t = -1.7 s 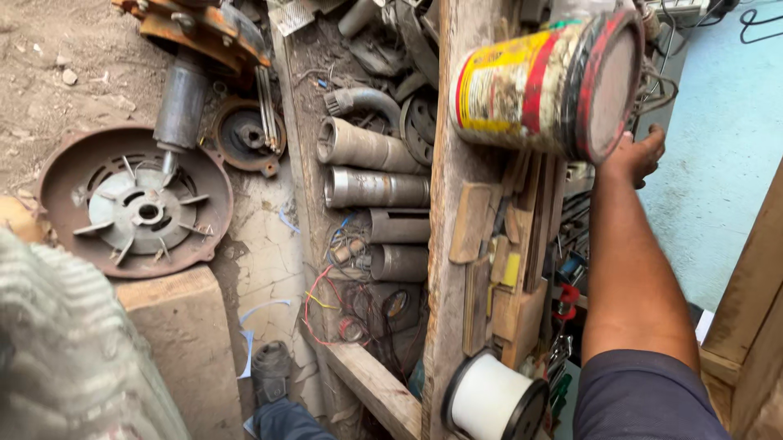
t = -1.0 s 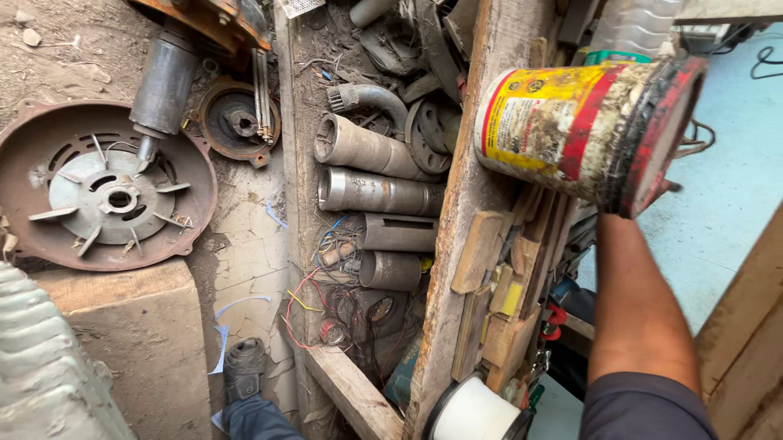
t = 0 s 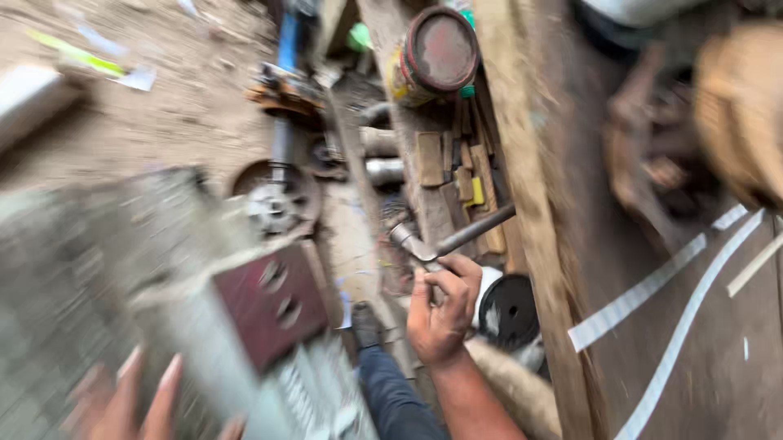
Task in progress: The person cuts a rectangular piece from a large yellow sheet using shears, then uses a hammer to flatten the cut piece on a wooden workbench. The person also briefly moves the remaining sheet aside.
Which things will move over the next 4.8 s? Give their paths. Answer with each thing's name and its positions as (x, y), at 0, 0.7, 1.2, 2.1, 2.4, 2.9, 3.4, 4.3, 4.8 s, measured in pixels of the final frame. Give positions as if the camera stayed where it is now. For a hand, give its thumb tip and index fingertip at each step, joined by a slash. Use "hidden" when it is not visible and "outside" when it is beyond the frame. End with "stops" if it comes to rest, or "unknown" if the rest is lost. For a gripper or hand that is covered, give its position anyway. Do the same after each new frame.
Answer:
ball-peen hammer: (450, 242) outside outside outside outside outside outside outside outside
right hand: (422, 275)/(436, 274) outside outside outside outside outside outside outside outside

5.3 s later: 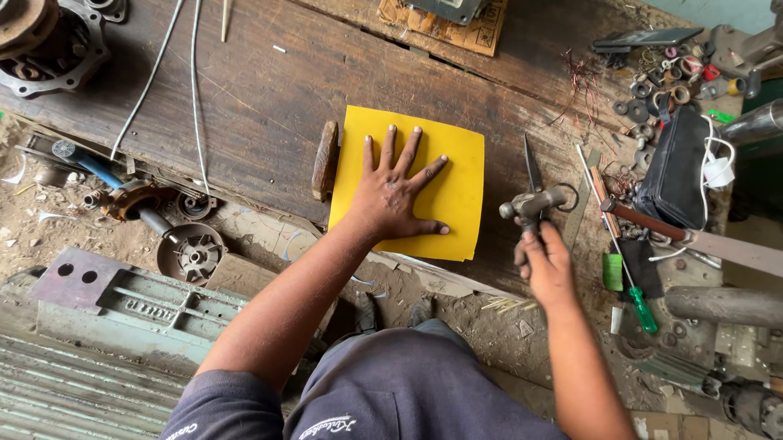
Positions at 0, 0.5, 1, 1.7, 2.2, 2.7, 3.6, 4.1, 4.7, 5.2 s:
ball-peen hammer: (531, 227) (504, 219) (480, 216) (483, 208) (484, 215) (484, 216) (490, 215) (491, 206) stops
left hand: (447, 233)/(445, 154) (438, 232)/(446, 160) (434, 228)/(446, 161) (431, 247)/(451, 176) (429, 260)/(450, 178) stops
right hand: (524, 236)/(516, 228) (492, 229)/(497, 202) (472, 225)/(465, 217) (471, 218)/(472, 207) (459, 225)/(464, 205) (459, 225)/(465, 208) (467, 225)/(471, 207) (471, 220)/(473, 201) stops

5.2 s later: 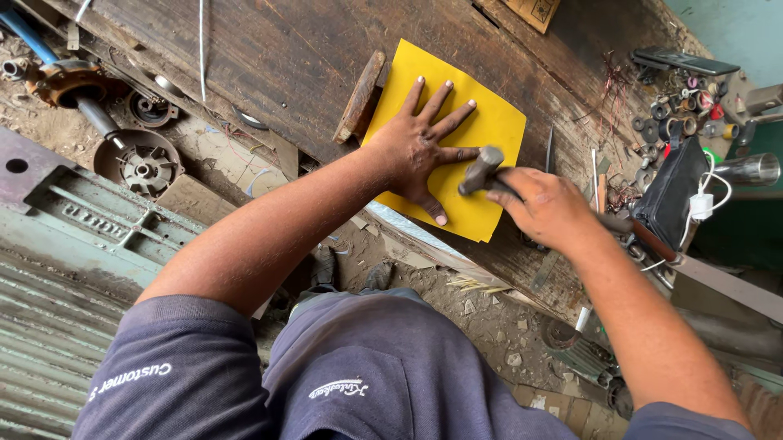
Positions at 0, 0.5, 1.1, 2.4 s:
ball-peen hammer: (516, 188) (519, 188) (521, 186) (535, 166)
left hand: (439, 229)/(478, 149) (441, 227)/(481, 149) (440, 227)/(482, 148) (453, 199)/(477, 125)
right hand: (491, 197)/(495, 179) (495, 195)/(498, 176) (501, 196)/(504, 175) (516, 175)/(519, 154)

